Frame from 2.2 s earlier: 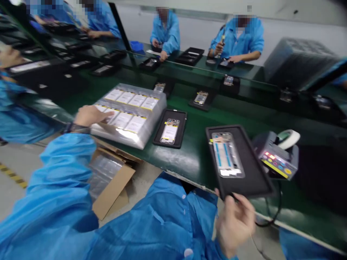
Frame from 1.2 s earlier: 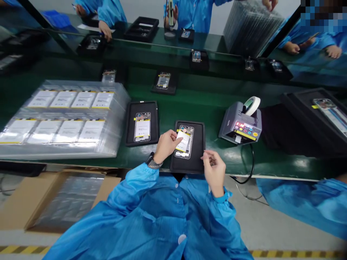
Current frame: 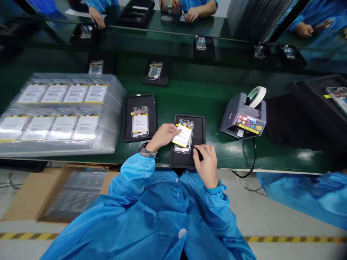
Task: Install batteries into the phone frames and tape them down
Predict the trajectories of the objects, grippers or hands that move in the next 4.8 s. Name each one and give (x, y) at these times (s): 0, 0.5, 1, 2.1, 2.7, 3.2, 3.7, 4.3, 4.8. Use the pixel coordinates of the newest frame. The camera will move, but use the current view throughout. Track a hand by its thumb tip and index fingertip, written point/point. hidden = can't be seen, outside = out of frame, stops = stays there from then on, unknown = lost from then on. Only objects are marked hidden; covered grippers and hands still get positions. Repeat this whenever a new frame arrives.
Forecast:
white and yellow battery: (182, 136) (164, 129) stops
left hand: (184, 132)/(177, 134) (163, 127)/(158, 132) stops
right hand: (196, 150)/(194, 147) (189, 154)/(186, 147) (189, 145)/(194, 145) stops

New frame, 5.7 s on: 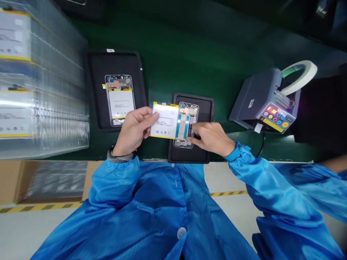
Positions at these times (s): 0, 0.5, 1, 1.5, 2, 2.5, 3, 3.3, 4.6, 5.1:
phone frame: (185, 125) (185, 125) (185, 125) (185, 125) (185, 125) (185, 125) (185, 125) (185, 125) (202, 145) (199, 165)
white and yellow battery: (164, 121) (165, 121) (167, 121) (167, 123) (167, 122) (180, 128) (186, 129) (186, 128) (204, 157) (202, 183)
left hand: (162, 116)/(154, 121) (163, 117)/(157, 121) (163, 117)/(158, 121) (165, 118)/(159, 122) (164, 117)/(159, 121) (182, 123)/(173, 127) (185, 125)/(177, 130) (185, 129)/(174, 122) (215, 149)/(208, 137) (212, 167)/(205, 161)
right hand: (189, 138)/(195, 135) (192, 139)/(200, 136) (194, 138)/(199, 136) (194, 139)/(199, 137) (191, 139)/(199, 136) (192, 138)/(198, 137) (202, 134)/(203, 139) (203, 138)/(202, 132) (219, 156)/(214, 147) (219, 171)/(217, 162)

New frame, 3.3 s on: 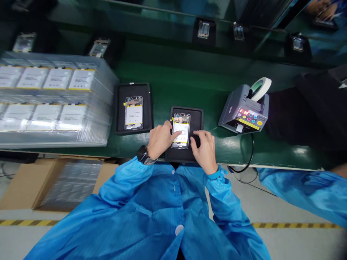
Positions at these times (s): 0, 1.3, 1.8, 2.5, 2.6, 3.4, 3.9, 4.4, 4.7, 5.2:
phone frame: (181, 131) (190, 141) (186, 154) (183, 155) (183, 153) (173, 138) (177, 129) stops
white and yellow battery: (181, 132) (189, 147) (184, 163) (181, 163) (182, 159) (173, 140) (177, 133) stops
small piece of white tape: hidden hidden hidden hidden (239, 131) (240, 129) (184, 148) (180, 151) (179, 150) hidden
left hand: (179, 132)/(171, 128) (194, 137)/(193, 133) (191, 150)/(189, 150) (188, 147)/(187, 150) (189, 144)/(187, 146) (176, 128)/(174, 129) (179, 121)/(177, 121) stops
right hand: (193, 138)/(193, 134) (198, 143)/(197, 139) (194, 150)/(193, 145) (190, 147)/(191, 147) (188, 144)/(189, 144) (242, 126)/(239, 132) (187, 149)/(186, 152) (184, 148)/(184, 151) (184, 148)/(183, 150) (188, 143)/(195, 136)

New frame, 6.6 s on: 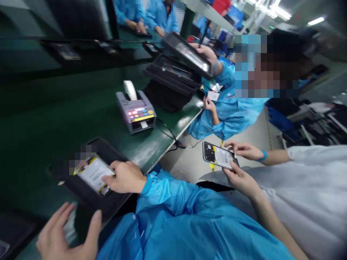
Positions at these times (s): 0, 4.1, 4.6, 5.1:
black foam tray: hidden (85, 179) (74, 183) (74, 183)
phone frame: hidden (73, 187) (85, 182) (85, 182)
right hand: (92, 177)/(109, 175) (105, 210)/(116, 189) (104, 171)/(109, 167) (104, 167)/(104, 164)

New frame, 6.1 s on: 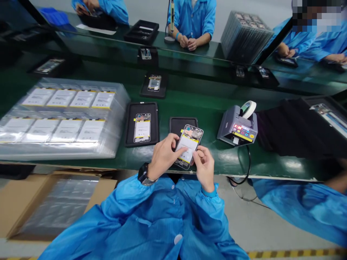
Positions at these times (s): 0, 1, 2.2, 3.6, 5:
phone frame: (188, 147) (188, 161) (182, 161) (181, 148) (199, 157)
white and yellow battery: (187, 149) (185, 166) (180, 164) (182, 151) (196, 162)
small piece of white tape: (236, 141) (236, 141) (236, 141) (187, 162) hidden
left hand: (185, 148)/(178, 140) (191, 156)/(189, 157) (186, 151)/(182, 156) (184, 142)/(183, 141) (197, 152)/(195, 150)
right hand: (194, 152)/(195, 149) (194, 157)/(195, 155) (245, 141)/(239, 146) (189, 160)/(195, 154) (200, 154)/(198, 152)

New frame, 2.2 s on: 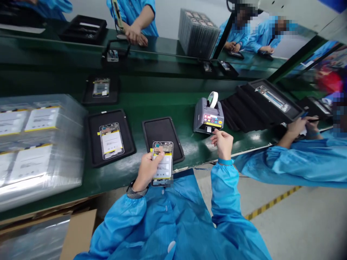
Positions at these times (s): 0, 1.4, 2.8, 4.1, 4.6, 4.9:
black foam tray: (163, 142) (163, 142) (163, 142) (158, 93) (147, 91) (145, 92)
phone frame: (162, 163) (157, 151) (175, 155) (158, 93) (147, 91) (143, 91)
white and yellow battery: (162, 166) (160, 153) (175, 160) (157, 94) (147, 94) (144, 94)
black foam tray: hidden (263, 97) (263, 97) (281, 99) (238, 119) (208, 132)
phone frame: hidden (264, 97) (264, 97) (281, 96) (235, 116) (204, 129)
small piece of white tape: (209, 130) (168, 162) hidden hidden hidden hidden
left hand: (165, 152)/(163, 157) (161, 144)/(161, 143) (175, 150)/(174, 149) (154, 106)/(153, 98) (136, 143)/(138, 140) (159, 104)/(155, 101)
right hand: (216, 128)/(213, 133) (170, 160)/(175, 152) (178, 151)/(177, 150) (294, 114)/(293, 120) unknown

